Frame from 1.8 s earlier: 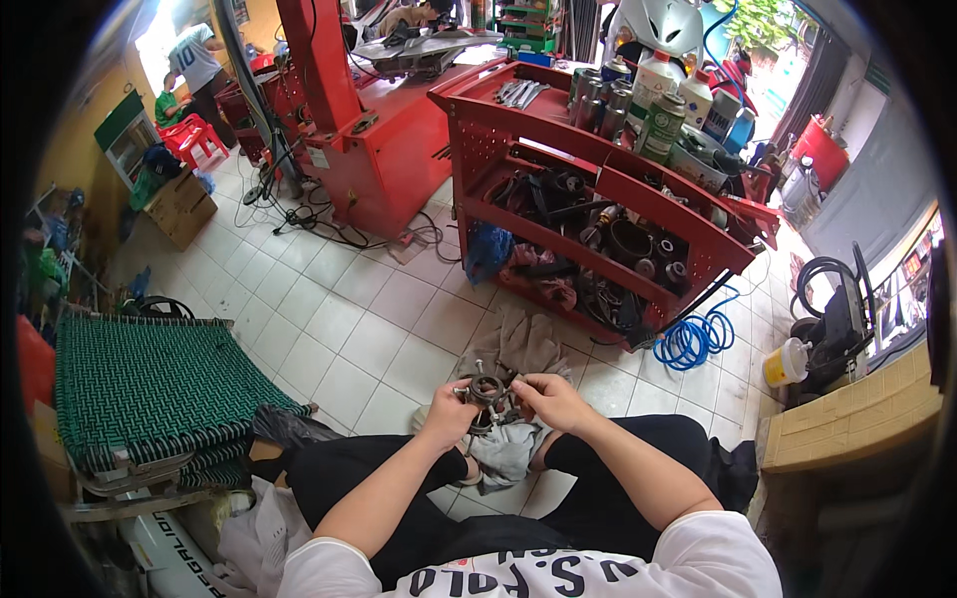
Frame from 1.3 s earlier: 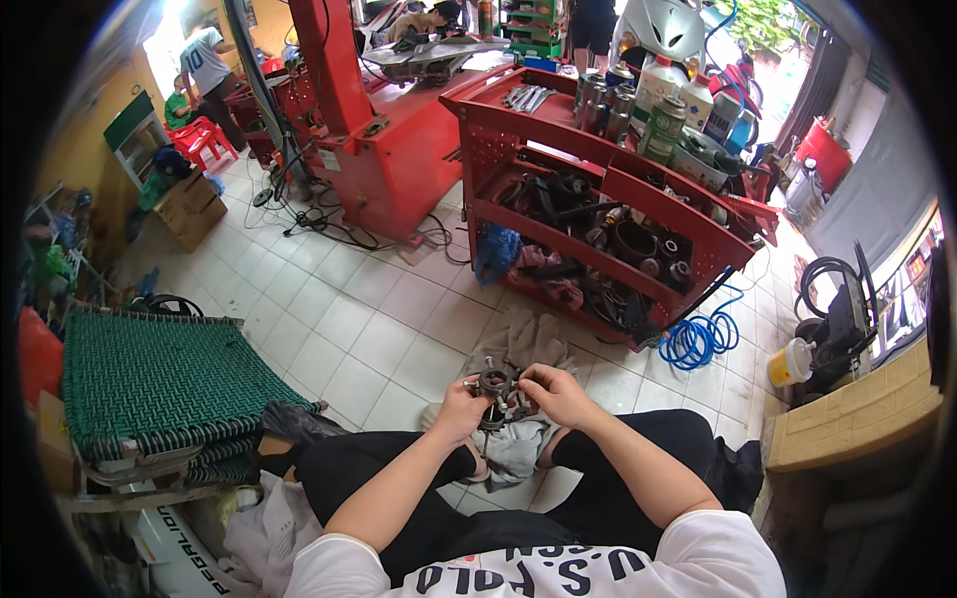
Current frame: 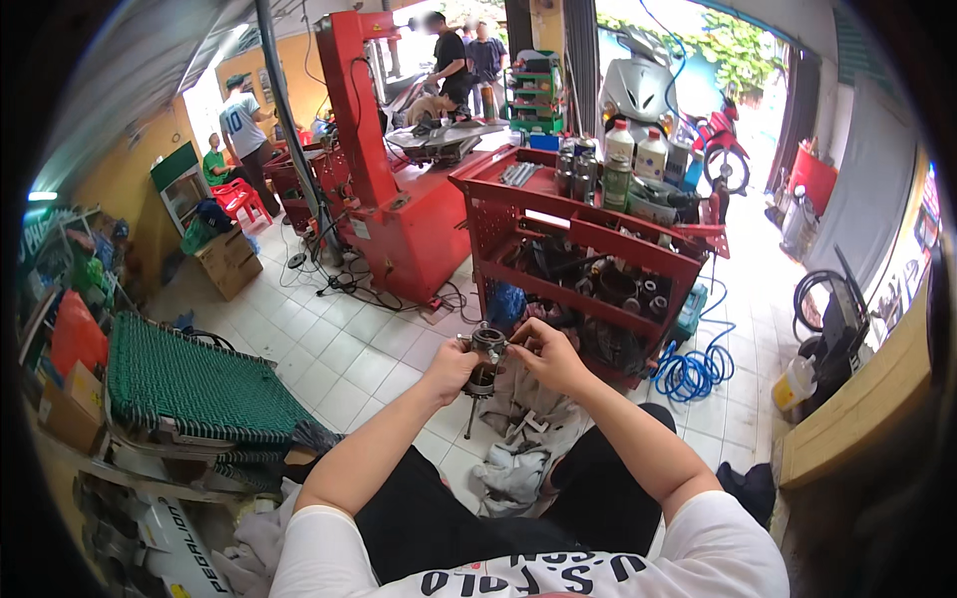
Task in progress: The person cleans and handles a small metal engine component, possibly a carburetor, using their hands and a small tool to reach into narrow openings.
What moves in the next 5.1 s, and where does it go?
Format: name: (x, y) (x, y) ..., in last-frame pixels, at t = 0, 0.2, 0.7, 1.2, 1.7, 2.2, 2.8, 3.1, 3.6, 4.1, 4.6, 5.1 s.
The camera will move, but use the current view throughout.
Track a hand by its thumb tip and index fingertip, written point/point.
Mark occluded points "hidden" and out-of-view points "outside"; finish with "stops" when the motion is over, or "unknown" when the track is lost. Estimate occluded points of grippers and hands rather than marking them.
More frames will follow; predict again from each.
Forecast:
metal bearing puller with bolts and long screw: (484, 357) (494, 332) (490, 360) (502, 367) (497, 373) stops
left hand: (489, 354)/(500, 346) (498, 337)/(506, 330) (492, 363)/(501, 356) (505, 368)/(511, 364) (496, 374)/(504, 367) stops
right hand: (512, 346)/(517, 342) (521, 311)/(520, 338) (513, 344)/(515, 357) (518, 356)/(519, 370) (518, 359)/(519, 367) (514, 361)/(513, 378) (515, 366)/(513, 381) (513, 366)/(511, 374) (512, 371)/(511, 374) (513, 366)/(512, 379) (517, 352)/(516, 375) (518, 355)/(517, 378)

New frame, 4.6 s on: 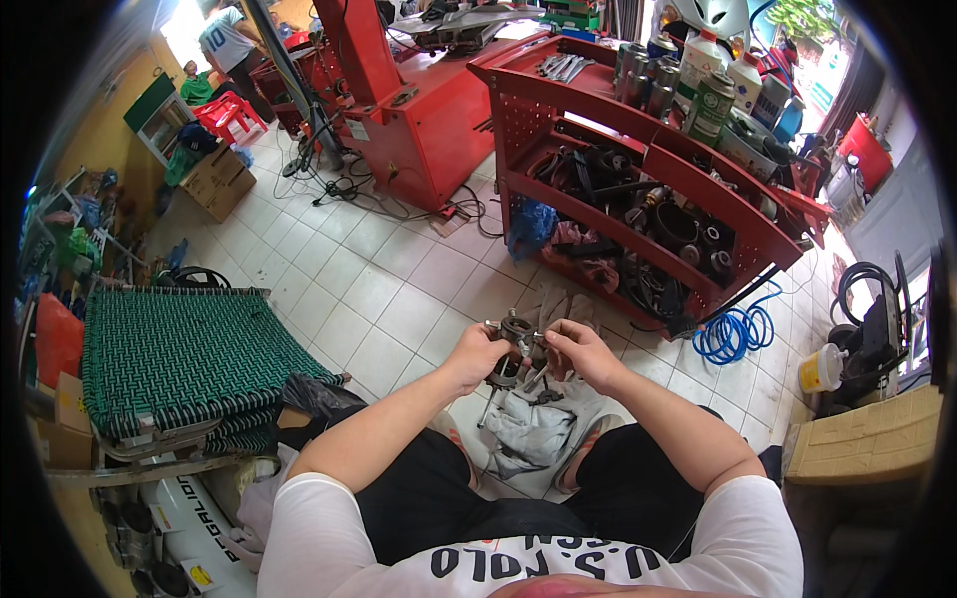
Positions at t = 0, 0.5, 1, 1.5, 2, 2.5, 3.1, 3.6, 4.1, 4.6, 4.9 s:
metal bearing puller with bolts and long screw: (514, 344) (518, 345) (518, 347) (518, 387) (517, 372) (522, 367) (510, 363) (516, 365) (520, 370) stops
left hand: (515, 345)/(527, 339) (521, 345)/(531, 337) (518, 347)/(528, 339) (534, 388)/(541, 388) (534, 360)/(531, 369) (533, 362)/(530, 361) (527, 348)/(525, 359) (532, 357)/(532, 358) (532, 363)/(531, 364) (536, 368)/(532, 369) (518, 372)/(530, 367)
right hand: (556, 321)/(551, 351) (556, 324)/(552, 353) (552, 330)/(550, 356) (543, 348)/(542, 366) (544, 341)/(539, 359) (551, 330)/(546, 343) (551, 343)/(546, 340) (552, 337)/(548, 339) stops

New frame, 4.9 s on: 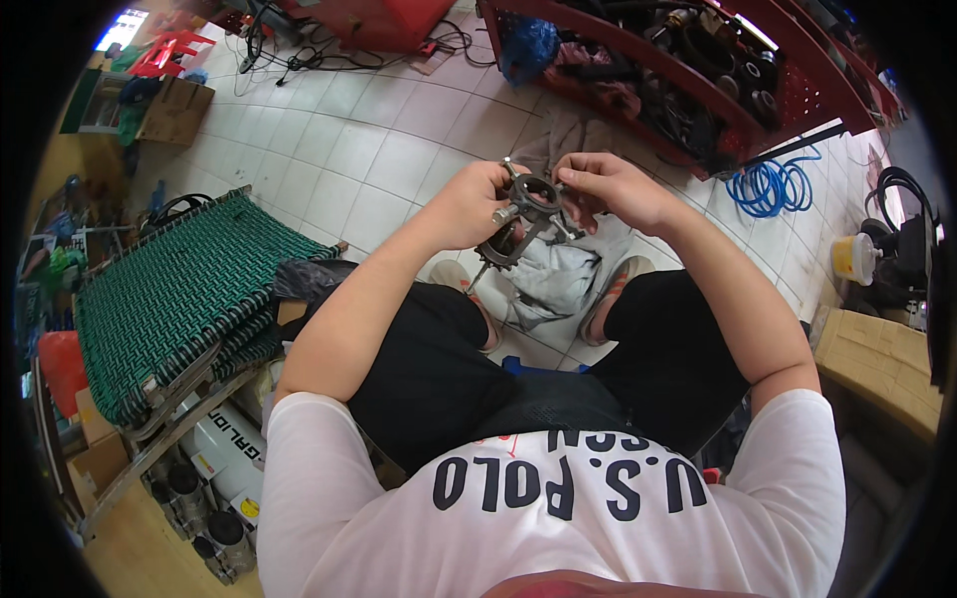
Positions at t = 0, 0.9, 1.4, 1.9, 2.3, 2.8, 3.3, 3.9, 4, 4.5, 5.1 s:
metal bearing puller with bolts and long screw: (525, 212) (507, 202) (507, 205) (512, 210) (508, 201) (497, 192) (518, 188) (466, 154) (464, 154) (474, 152) (492, 143)
left hand: (525, 212)/(540, 204) (520, 196)/(533, 185) (523, 195)/(530, 186) (527, 200)/(536, 193) (524, 176)/(537, 178) (517, 166)/(533, 173) (524, 199)/(549, 166) (444, 109)/(491, 110) (441, 109)/(487, 108) (450, 108)/(493, 108) (472, 98)/(508, 98)
right hand: (564, 161)/(561, 192) (559, 173)/(554, 172) (562, 166)/(560, 191) (564, 161)/(571, 204) (564, 152)/(565, 188) (556, 153)/(564, 185) (569, 147)/(586, 191) (534, 216)/(518, 248) (528, 225)/(515, 250) (527, 234)/(538, 242) (533, 219)/(546, 226)

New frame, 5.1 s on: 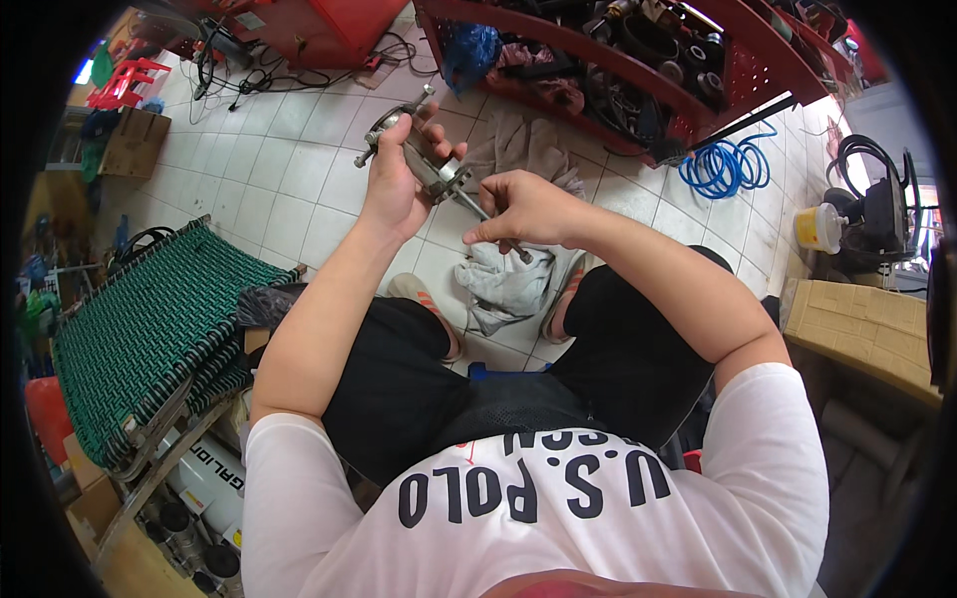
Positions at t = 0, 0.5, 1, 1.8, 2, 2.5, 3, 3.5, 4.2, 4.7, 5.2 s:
metal bearing puller with bolts and long screw: (422, 157) (417, 165) (420, 161) (418, 162) (418, 164) (422, 168) (420, 171) (414, 172) (415, 172) (419, 175) (426, 181)
right hand: (469, 228)/(484, 233) (467, 227)/(472, 233) (474, 228)/(483, 236) (469, 233)/(480, 231) (471, 232)/(480, 238) (474, 233)/(484, 241) (473, 245)/(487, 239) (470, 227)/(465, 233) stops

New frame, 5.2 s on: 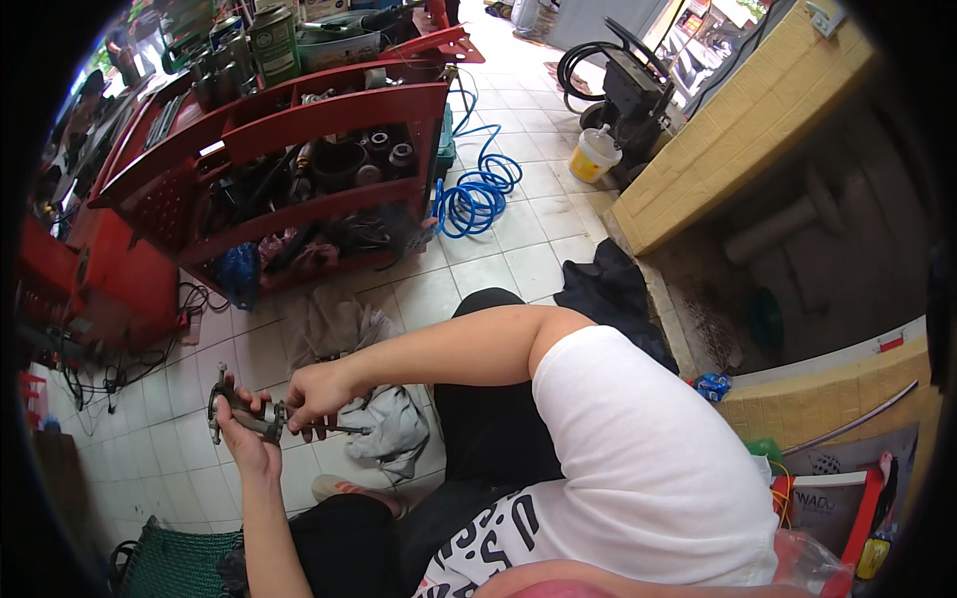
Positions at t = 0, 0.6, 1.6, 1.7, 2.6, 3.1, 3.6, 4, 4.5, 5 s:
metal bearing puller with bolts and long screw: (250, 416) (256, 416) (256, 405) (251, 405) (243, 395) (242, 401) (242, 399) (258, 398) (249, 398) (232, 401)
left hand: (218, 395)/(232, 373) (224, 397)/(235, 376) (259, 391)/(255, 381) (253, 391)/(250, 380) (250, 395)/(235, 366) (253, 397)/(228, 366) (254, 396)/(226, 366) (267, 399)/(240, 363) (261, 400)/(234, 364) (244, 403)/(218, 369)
right hand: (291, 434)/(303, 434) (302, 437)/(310, 432) (304, 424)/(316, 403) (293, 422)/(306, 418) (285, 407)/(294, 395) (284, 393)/(299, 405) (288, 398)/(298, 403) (314, 416)/(324, 407) (304, 408)/(319, 415) (290, 415)/(304, 421)

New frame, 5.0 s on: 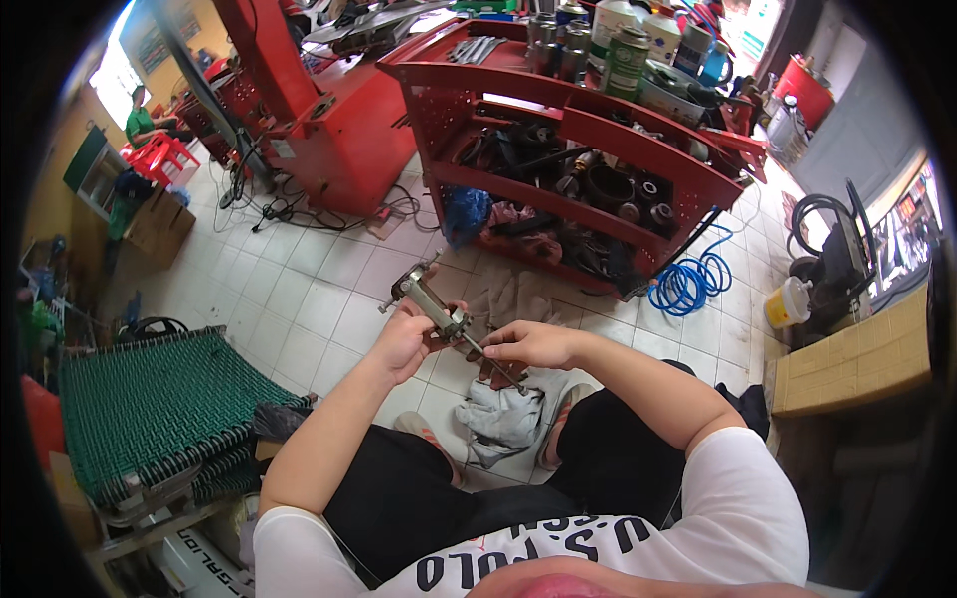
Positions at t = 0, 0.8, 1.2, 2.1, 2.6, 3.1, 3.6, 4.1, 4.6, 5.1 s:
left hand: (444, 316)/(436, 274) (439, 322)/(430, 281) (445, 329)/(436, 285) (450, 330)/(457, 314) (449, 329)/(457, 312) (454, 332)/(463, 316) (444, 326)/(431, 283) (454, 330)/(461, 312) (446, 327)/(447, 297) (443, 328)/(421, 279)
right hand: (482, 353)/(484, 365) (480, 363)/(485, 367) (479, 369)/(483, 371) (480, 372)/(495, 372) (474, 373)/(493, 369) (482, 378)/(505, 363) (470, 354)/(478, 367) (479, 369)/(495, 370) (468, 356)/(472, 377) (477, 353)/(475, 362)

